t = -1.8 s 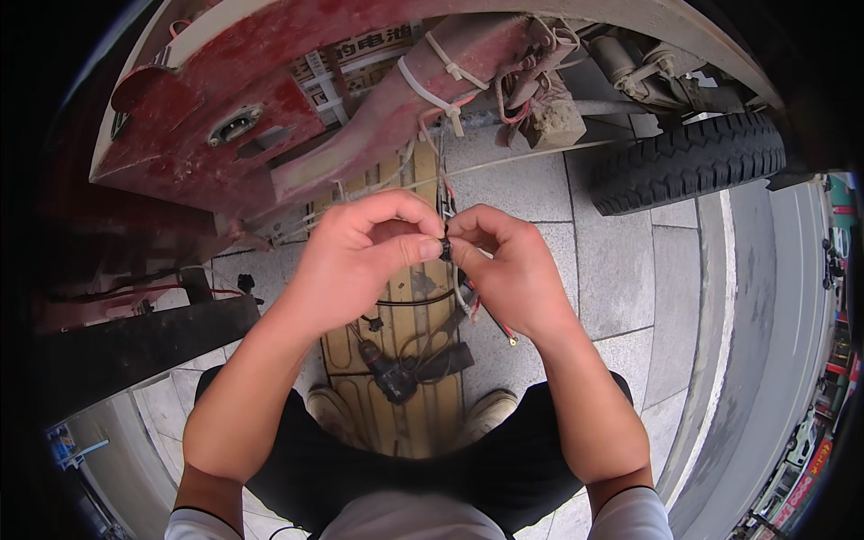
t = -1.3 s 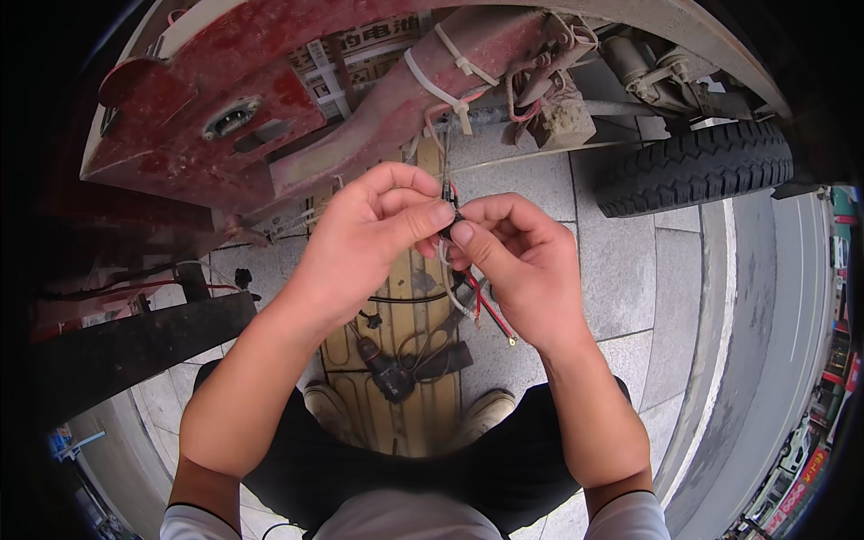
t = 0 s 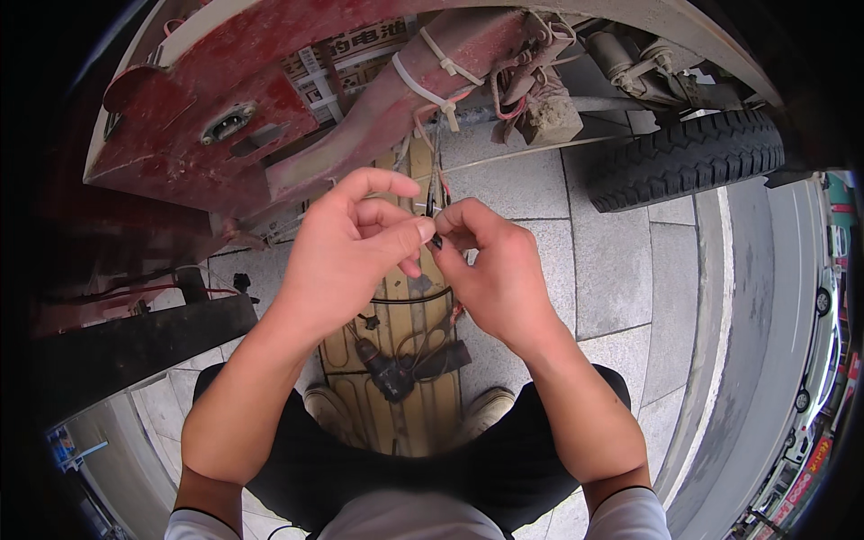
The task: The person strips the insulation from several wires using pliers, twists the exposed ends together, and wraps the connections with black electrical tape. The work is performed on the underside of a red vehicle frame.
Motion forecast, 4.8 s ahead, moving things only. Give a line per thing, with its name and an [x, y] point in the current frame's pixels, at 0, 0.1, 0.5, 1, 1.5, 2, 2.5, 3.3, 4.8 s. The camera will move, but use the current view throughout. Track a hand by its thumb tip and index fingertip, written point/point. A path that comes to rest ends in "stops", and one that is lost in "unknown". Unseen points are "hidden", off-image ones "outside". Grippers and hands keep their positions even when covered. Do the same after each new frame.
piece of black electrical tape: [436, 239] [443, 224] [456, 203] [427, 231] [400, 211] [452, 205] [461, 198] [427, 213] hidden
grey-white wire: [457, 296] [460, 300] [428, 267] [444, 266] [443, 270] [443, 273] [441, 268] [463, 288] [461, 291]
left hand: [421, 223]/[423, 204] [421, 211]/[427, 195] [428, 207]/[446, 197] [425, 217]/[431, 209] [409, 220]/[408, 176] [428, 208]/[441, 189] [422, 208]/[445, 196] [415, 216]/[404, 225] [417, 247]/[418, 230]
right hand: [440, 247]/[446, 234] [437, 255]/[444, 244] [452, 211]/[436, 223] [447, 222]/[432, 245] [428, 222]/[438, 221] [440, 226]/[431, 221] [446, 203]/[438, 222] [436, 226]/[445, 222] [462, 240]/[449, 228]

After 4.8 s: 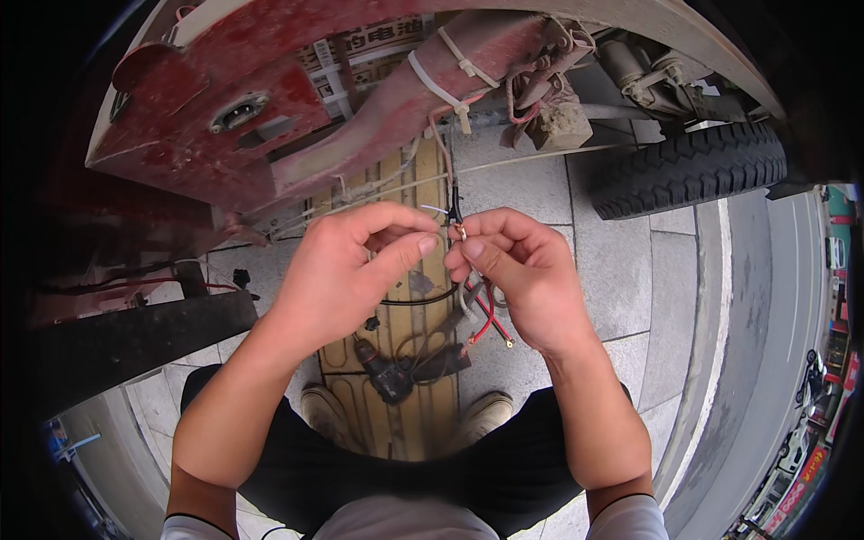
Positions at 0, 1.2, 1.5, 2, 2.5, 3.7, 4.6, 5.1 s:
grey-white wire: [466, 294] [473, 264] [463, 265] [478, 269] [444, 248] [461, 251] [643, 352] [529, 297]
black wire with copper end: [455, 205] [432, 209] [423, 208] [434, 209] [442, 213] [453, 211] [454, 210] [445, 205]
left hand: [422, 250]/[423, 232] [418, 235]/[416, 226] [411, 238]/[413, 244] [410, 239]/[417, 223] [428, 232]/[429, 241] [434, 228]/[448, 245] [444, 203]/[467, 197] [441, 223]/[456, 197]
right hand: [468, 243]/[454, 230] [444, 246]/[447, 242] [437, 248]/[443, 241] [440, 255]/[445, 250] [444, 261]/[444, 259] [474, 257]/[462, 272] [683, 298]/[671, 315] [518, 237]/[515, 231]

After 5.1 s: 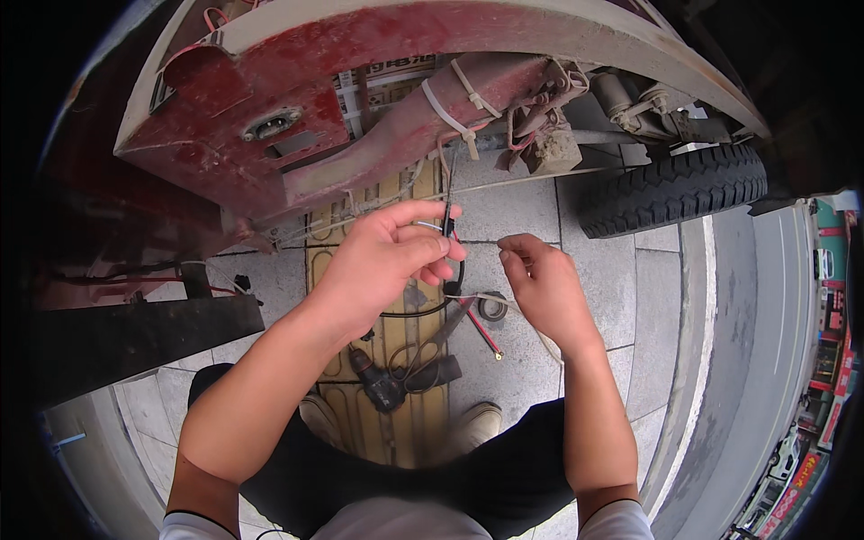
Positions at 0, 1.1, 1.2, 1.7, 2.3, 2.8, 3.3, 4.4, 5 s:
large rusty scissors: [428, 350] [428, 350] [428, 350] [428, 350] [428, 350] [439, 328] [440, 344] [580, 80] [608, 83]
grey-white wire: [520, 308] hidden hidden [587, 327] stops
black wire with copper end: [447, 223] [460, 227] [453, 234] [451, 224] [476, 203] [477, 213] [494, 195] [500, 188] [505, 198]
left hand: [444, 239]/[456, 216] [464, 204]/[470, 211] [457, 203]/[463, 210] [444, 211]/[457, 184] [463, 231]/[480, 187] [464, 213]/[470, 196] [491, 203]/[491, 189] [478, 190]/[490, 184] [482, 199]/[480, 198]
right hand: [510, 253]/[507, 248] [455, 261]/[461, 253] [449, 277]/[461, 273] [477, 294]/[484, 293] [467, 334]/[470, 334] [420, 346]/[446, 348] [405, 372]/[419, 375] [490, 294]/[528, 239] [486, 297]/[517, 246]

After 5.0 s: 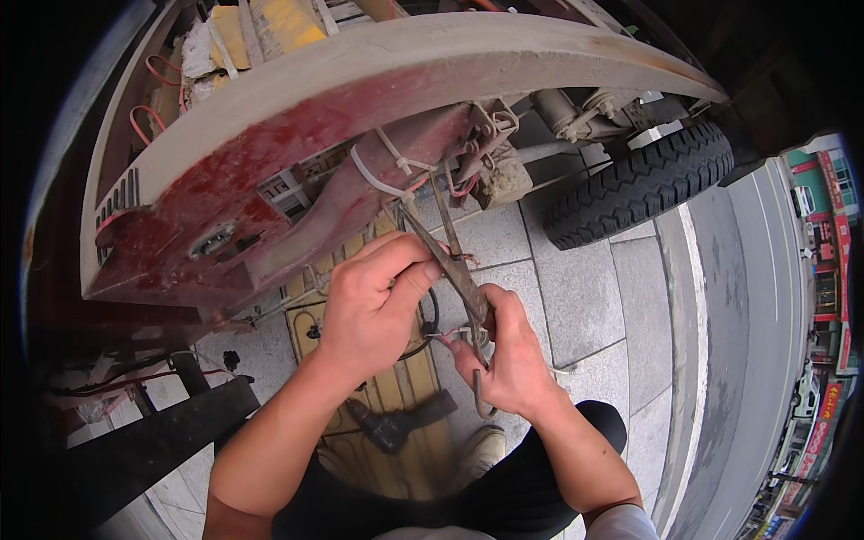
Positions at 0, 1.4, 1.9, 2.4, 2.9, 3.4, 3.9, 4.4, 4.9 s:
large rusty scissors: [468, 294] [480, 293] [466, 288] [467, 297] [455, 298] [466, 290] [559, 347] [642, 356] [677, 366]
black wire with copper end: [456, 256] [440, 268] [434, 268] [441, 249] [408, 254] [411, 259] [393, 271] stops
black cable with red, white and blue leads: [425, 342] [425, 342] [425, 342] [425, 342] [425, 342] [425, 342] [425, 342] [425, 342] [427, 366]
left hand: [433, 263]/[432, 261] [429, 273]/[430, 261] [424, 273]/[425, 272] [435, 263]/[428, 265] [452, 281]/[407, 281] [451, 277]/[395, 285] [418, 279]/[426, 266] [388, 326]/[387, 320] [395, 343]/[406, 344]
right hand: [460, 346]/[482, 290] [468, 336]/[484, 280] [462, 335]/[478, 276] [449, 355]/[452, 306] [448, 372]/[434, 326] [445, 357]/[452, 304] [541, 314]/[518, 302] [588, 314]/[566, 290] [557, 315]/[539, 293]

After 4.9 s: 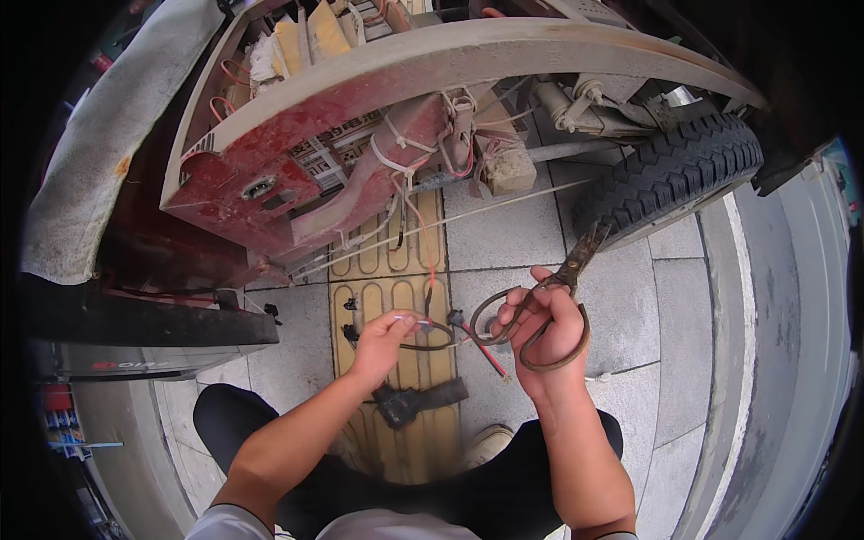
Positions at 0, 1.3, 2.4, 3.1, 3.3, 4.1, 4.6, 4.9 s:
large rusty scissors: [566, 275] [450, 297] [384, 336] [383, 344] [385, 343] [388, 353] stops
black cable with red, white and blue leads: [439, 343] [362, 363] [315, 332] [318, 330] [316, 331] [329, 354] [342, 364] [318, 347]
left hand: [410, 315]/[421, 318] [348, 389]/[345, 345] [313, 322]/[317, 308] [311, 323]/[312, 317] [311, 325]/[311, 318] [313, 336]/[316, 326] [316, 350]/[328, 341] [312, 332]/[321, 323]
right hand: [544, 290]/[534, 271] [385, 369]/[407, 297] [384, 387]/[392, 327] [371, 397]/[393, 338] [378, 393]/[392, 337] [400, 389]/[391, 335] [414, 388]/[401, 341] [412, 392]/[403, 342]

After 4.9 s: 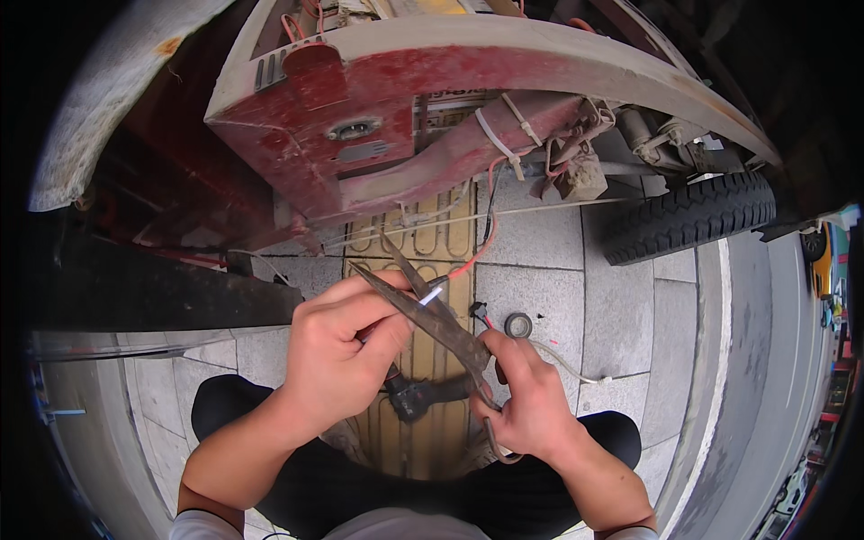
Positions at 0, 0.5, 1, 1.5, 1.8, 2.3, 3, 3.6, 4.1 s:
large rusty scissors: [466, 347] [459, 342] [462, 338] [470, 322] [564, 312] [486, 341] [481, 316] stops
black cable with red, white and blue leads: [378, 333] [376, 318] [381, 316] [416, 299] [431, 307] [405, 335] [466, 332] [454, 330] [460, 339]
left hand: [397, 318]/[411, 308] [405, 299]/[403, 291] [407, 300]/[407, 282] [463, 325]/[405, 322] [425, 292]/[424, 307] [422, 304]/[440, 300] [466, 355]/[474, 351] [449, 353]/[453, 327] [457, 358]/[467, 330]
right hand: [480, 388]/[484, 337] [464, 386]/[475, 335] [477, 380]/[484, 329] [479, 387]/[490, 326] [533, 318]/[538, 305] [492, 314]/[502, 306] [483, 351]/[483, 342] [472, 350]/[471, 343] [476, 346]/[473, 342]

